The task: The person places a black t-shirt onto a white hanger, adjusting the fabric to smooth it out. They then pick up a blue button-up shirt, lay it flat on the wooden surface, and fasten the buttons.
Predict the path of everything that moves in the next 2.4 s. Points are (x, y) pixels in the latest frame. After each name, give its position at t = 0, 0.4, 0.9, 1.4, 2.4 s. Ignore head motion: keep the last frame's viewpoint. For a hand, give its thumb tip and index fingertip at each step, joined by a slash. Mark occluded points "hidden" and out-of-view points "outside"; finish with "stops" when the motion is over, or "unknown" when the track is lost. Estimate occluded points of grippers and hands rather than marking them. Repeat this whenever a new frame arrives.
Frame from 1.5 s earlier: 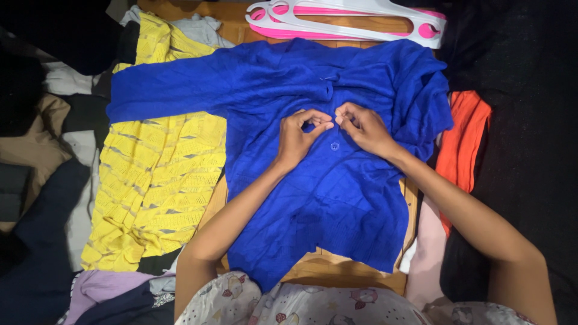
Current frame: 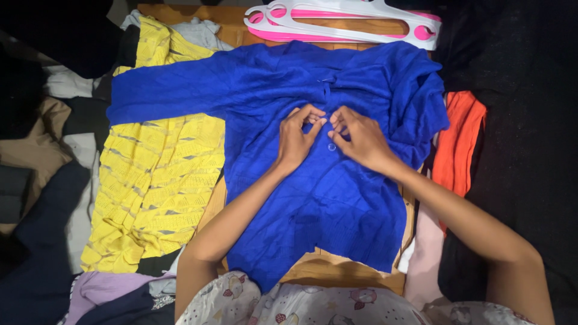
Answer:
blue button-up shirt: (319, 153) (317, 146) (325, 130) stops
left hand: (324, 122)/(324, 116) (311, 109)/(314, 99) (327, 127)/(324, 99) (329, 126)/(324, 122) (330, 125)/(325, 128)
right hand: (332, 134)/(332, 122) (331, 148)/(331, 124) (336, 120)/(336, 107) (331, 121)/(336, 115) (333, 119)/(336, 116)

